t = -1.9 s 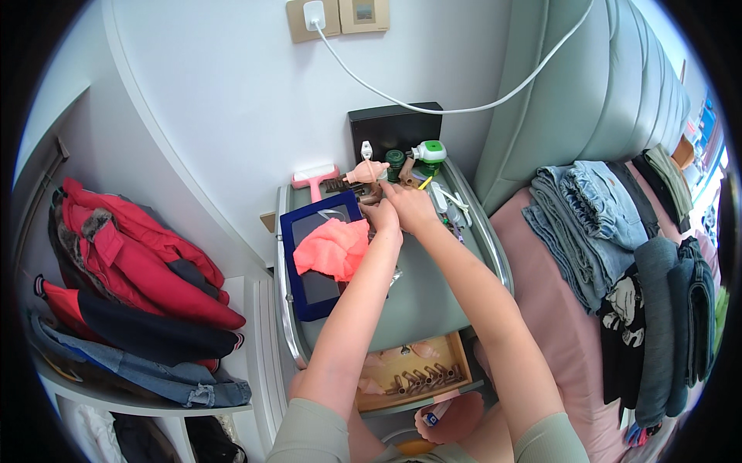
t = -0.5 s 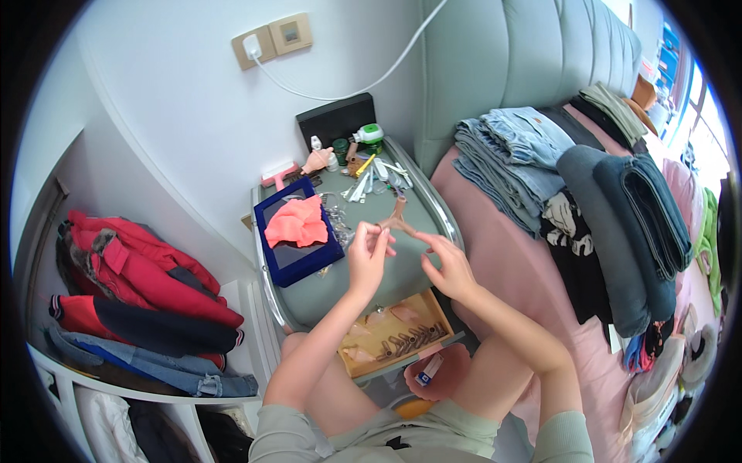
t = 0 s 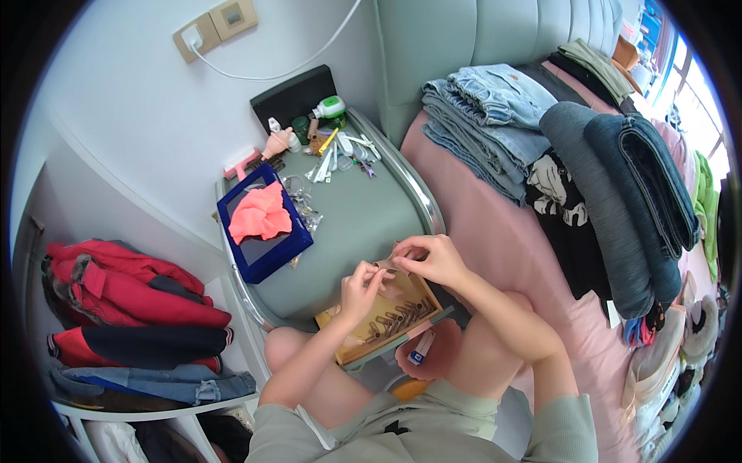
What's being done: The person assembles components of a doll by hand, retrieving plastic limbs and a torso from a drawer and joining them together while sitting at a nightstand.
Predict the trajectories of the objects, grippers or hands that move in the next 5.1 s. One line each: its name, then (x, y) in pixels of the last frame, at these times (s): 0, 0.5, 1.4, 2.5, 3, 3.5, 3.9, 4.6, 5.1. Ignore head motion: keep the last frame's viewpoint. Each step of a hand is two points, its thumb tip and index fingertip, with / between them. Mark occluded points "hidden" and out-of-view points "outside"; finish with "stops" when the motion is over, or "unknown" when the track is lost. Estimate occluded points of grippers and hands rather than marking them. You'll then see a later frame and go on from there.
brown T-shaped plastic piece: (388, 265) (403, 283) hidden hidden (385, 303) stops
left hand: (383, 270)/(377, 273) (384, 280)/(385, 287) (399, 307)/(397, 304) (399, 292)/(400, 295) (385, 282)/(396, 281) (329, 219)/(339, 213) (260, 171)/(262, 166) (275, 160)/(271, 162) (259, 147)/(254, 143)
right hand: (402, 262)/(402, 252) (403, 290)/(400, 279) (397, 307)/(399, 305) (396, 296)/(389, 288) (388, 290)/(385, 281) (345, 219)/(338, 215) (302, 171)/(296, 162) (288, 160)/(296, 128) (281, 162)/(282, 126)

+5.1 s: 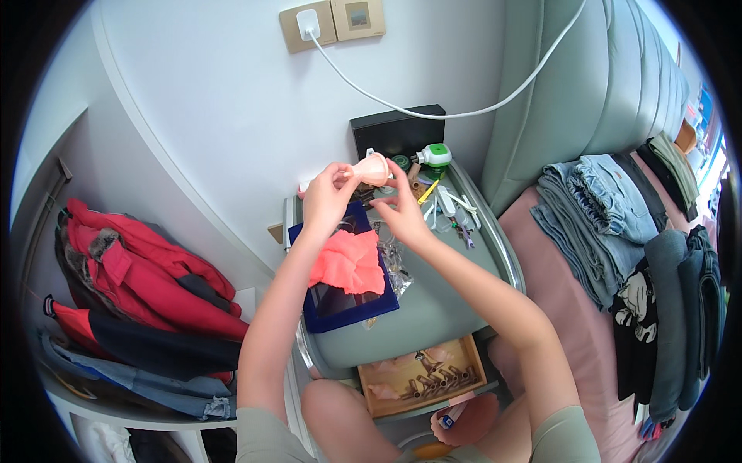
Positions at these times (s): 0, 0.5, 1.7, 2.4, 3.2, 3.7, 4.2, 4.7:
pink plastic doll torso: (371, 170) (458, 293) (450, 379) (424, 374) stops
left hand: (357, 180)/(350, 172) (440, 298)/(435, 294) (441, 369)/(443, 381) (427, 376)/(414, 362) (425, 381)/(408, 363) (428, 381)/(416, 365) (442, 369)/(442, 350) (445, 306)/(443, 277)
right hand: (380, 205)/(389, 163) (470, 302)/(468, 273) (467, 381)/(466, 381) (436, 383)/(439, 380) (426, 383)/(427, 376) (429, 381)/(428, 369) (439, 361)/(440, 350) (454, 297)/(451, 282)

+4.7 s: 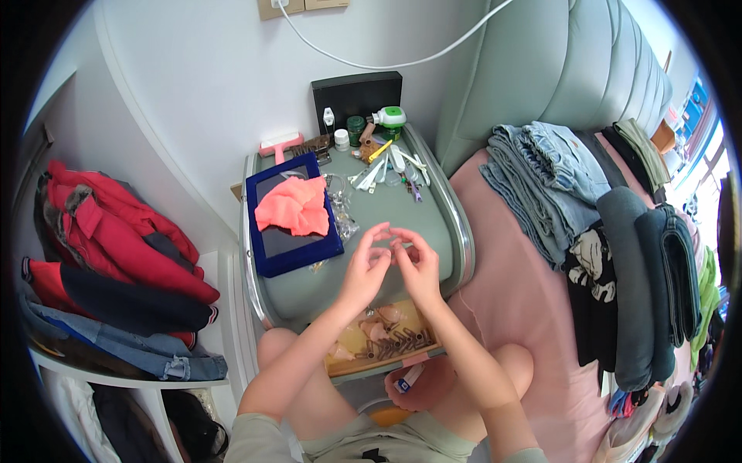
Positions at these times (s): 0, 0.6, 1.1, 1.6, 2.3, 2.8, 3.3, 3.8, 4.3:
brown T-shaped plastic piece: (366, 132) (366, 132) (369, 134) (371, 132) (373, 151) (404, 265) (391, 310) (392, 321) (398, 329)
left hand: (389, 253)/(387, 225) (375, 158)/(363, 147) (373, 146)/(369, 142) (379, 149)/(373, 137) (376, 159)/(372, 142) (402, 271)/(394, 253) (388, 313)/(387, 302) (386, 325)/(390, 321) (383, 333)/(384, 325)
right hand: (399, 245)/(396, 231) (381, 161)/(378, 146) (375, 150)/(375, 141) (381, 146)/(381, 139) (390, 176)/(392, 160) (424, 278)/(422, 262) (403, 318)/(403, 308) (400, 327)/(398, 319) (411, 331)/(412, 325)

